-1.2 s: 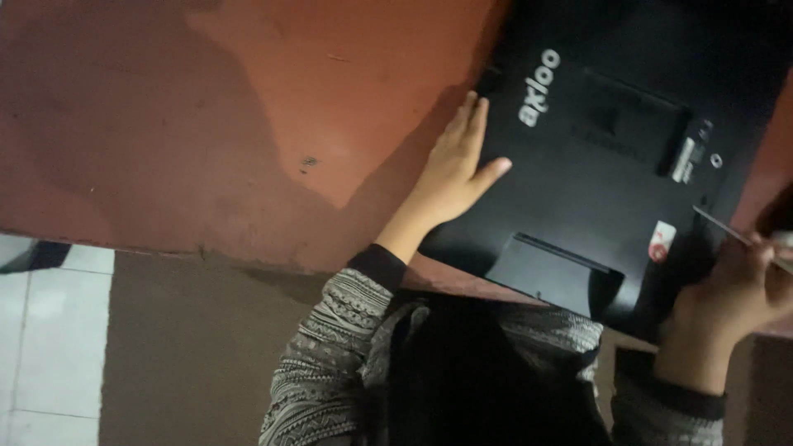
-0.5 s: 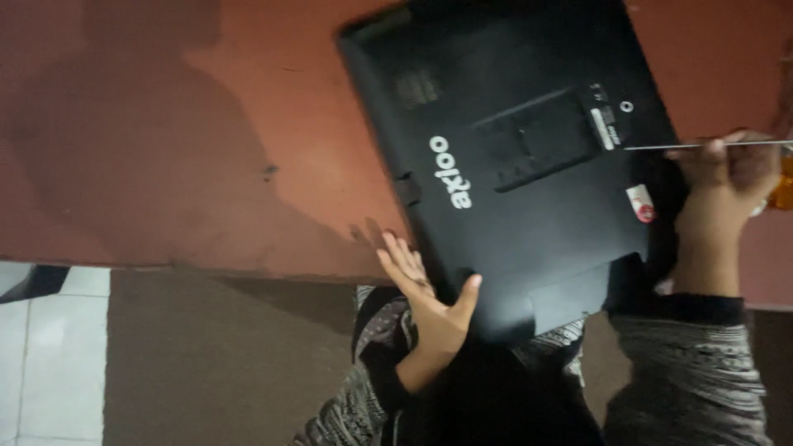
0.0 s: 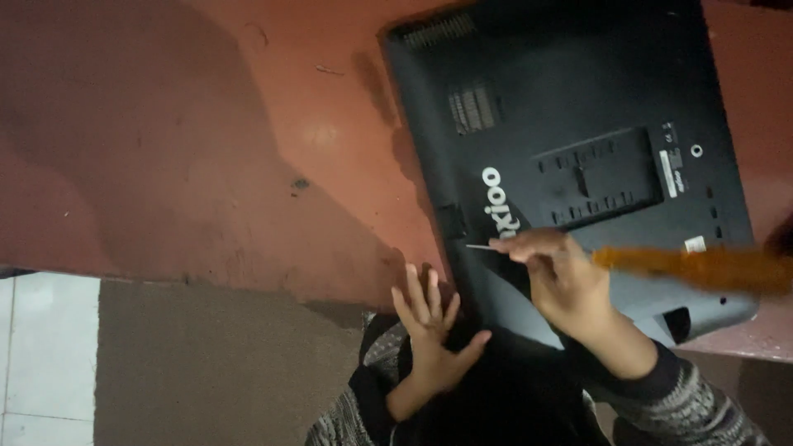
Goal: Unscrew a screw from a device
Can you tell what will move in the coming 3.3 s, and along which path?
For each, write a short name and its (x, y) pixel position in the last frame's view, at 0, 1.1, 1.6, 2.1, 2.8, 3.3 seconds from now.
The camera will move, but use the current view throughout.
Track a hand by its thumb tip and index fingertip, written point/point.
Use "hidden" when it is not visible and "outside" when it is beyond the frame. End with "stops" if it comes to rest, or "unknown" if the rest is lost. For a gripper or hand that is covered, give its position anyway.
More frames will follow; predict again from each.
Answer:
long screwdriver with orange handle: (644, 263) (519, 251) (525, 240) (513, 244) (490, 292) (490, 295)
left hand: (486, 329)/(405, 280) (468, 355)/(468, 322) unknown
right hand: (527, 250)/(522, 255) (482, 261)/(470, 268) (489, 257)/(474, 267) (491, 265)/(483, 270) (492, 270)/(450, 259) (476, 272)/(475, 287)

